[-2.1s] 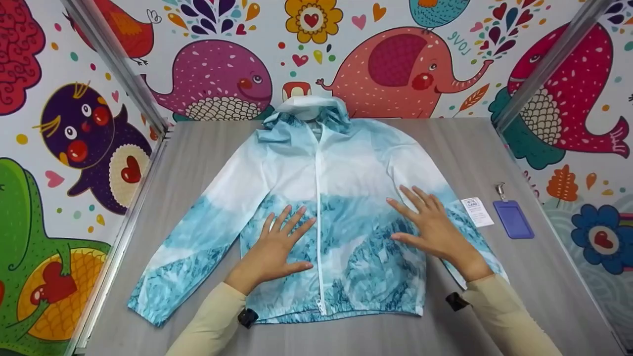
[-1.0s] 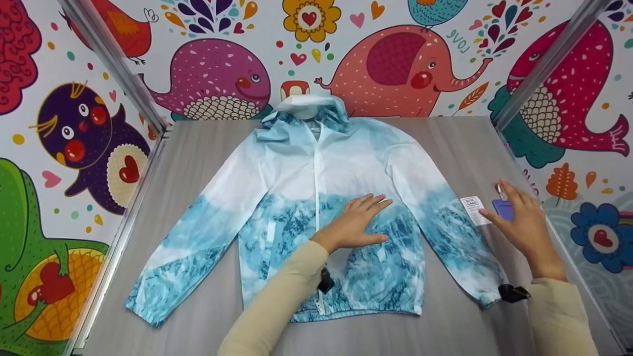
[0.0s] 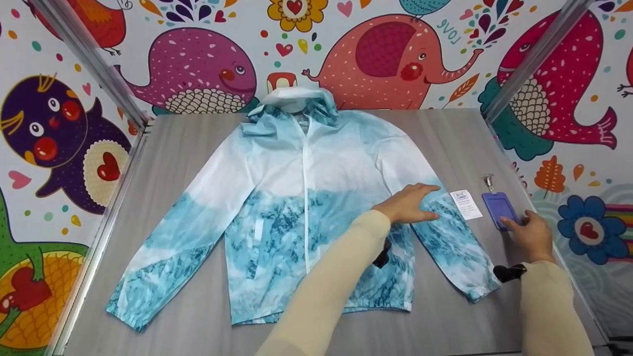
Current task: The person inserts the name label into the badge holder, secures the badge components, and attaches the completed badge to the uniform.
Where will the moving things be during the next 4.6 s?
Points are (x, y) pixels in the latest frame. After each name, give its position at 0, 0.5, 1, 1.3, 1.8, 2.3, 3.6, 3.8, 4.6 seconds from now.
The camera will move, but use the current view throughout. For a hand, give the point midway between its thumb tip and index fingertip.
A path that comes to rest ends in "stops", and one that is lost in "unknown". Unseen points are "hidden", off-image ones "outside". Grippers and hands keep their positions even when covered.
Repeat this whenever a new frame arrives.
blue plastic badge holder: (500, 210) (499, 209) (501, 208) (503, 202) (485, 186) (449, 182) (342, 211) (335, 209) (316, 212)
metal badge clip with clear strap: (489, 182) (488, 181) (489, 182) (488, 179) (470, 157) (432, 151) (337, 195) (341, 198) (340, 214)
left hand: (440, 207) (469, 208) (468, 209) (466, 208) (440, 191) (413, 180) (332, 218) (327, 218) (314, 229)
right hand: (516, 218) (511, 222) (510, 223) (515, 212) (500, 201) (461, 201) (367, 207) (353, 206) (335, 220)

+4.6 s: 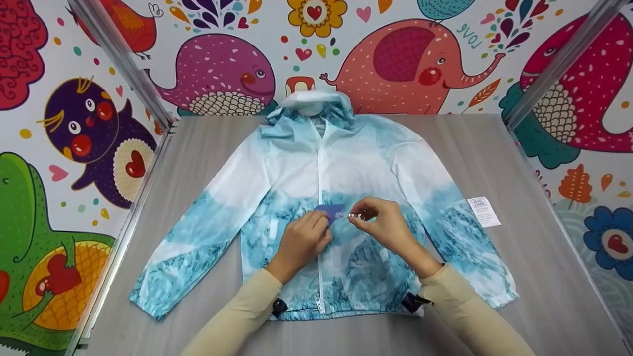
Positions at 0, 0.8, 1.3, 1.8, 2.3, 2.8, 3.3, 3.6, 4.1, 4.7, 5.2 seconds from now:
blue plastic badge holder: (329, 213) (323, 221) (325, 222) (325, 223) (326, 221) (330, 219) (330, 218) (329, 218) (330, 219) (335, 225) (339, 229)
left hand: (326, 230) (332, 225) (340, 231) (340, 224) (339, 221) (335, 219) (333, 219) (333, 219) (339, 218) (334, 218) (338, 213)

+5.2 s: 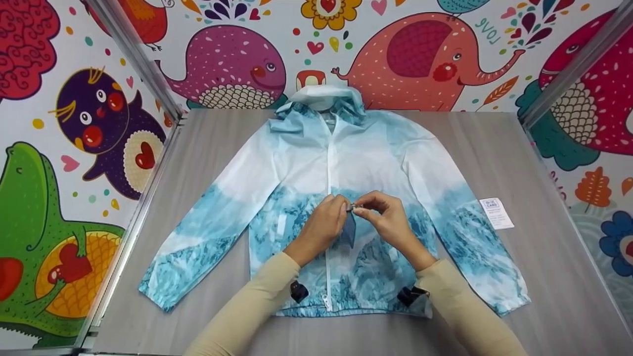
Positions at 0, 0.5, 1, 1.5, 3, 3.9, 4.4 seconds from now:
blue plastic badge holder: (348, 227) (345, 221) (341, 214) (341, 212) (339, 214) (336, 210) (333, 213)
metal badge clip with clear strap: (353, 207) (356, 203) (359, 206) (361, 206) (377, 206) (378, 204) (383, 201)
left hand: (347, 211) (347, 207) (352, 215) (345, 217) (340, 220) (338, 219) (335, 221)
right hand: (354, 213) (357, 209) (360, 212) (362, 212) (378, 211) (375, 209) (380, 206)

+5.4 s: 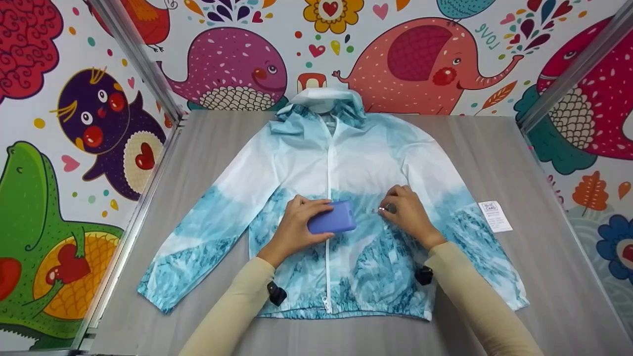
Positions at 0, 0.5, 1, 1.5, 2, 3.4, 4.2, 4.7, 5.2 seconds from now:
right hand: (379, 215) (379, 215) (371, 212) (356, 223) (353, 226) (358, 227) stops

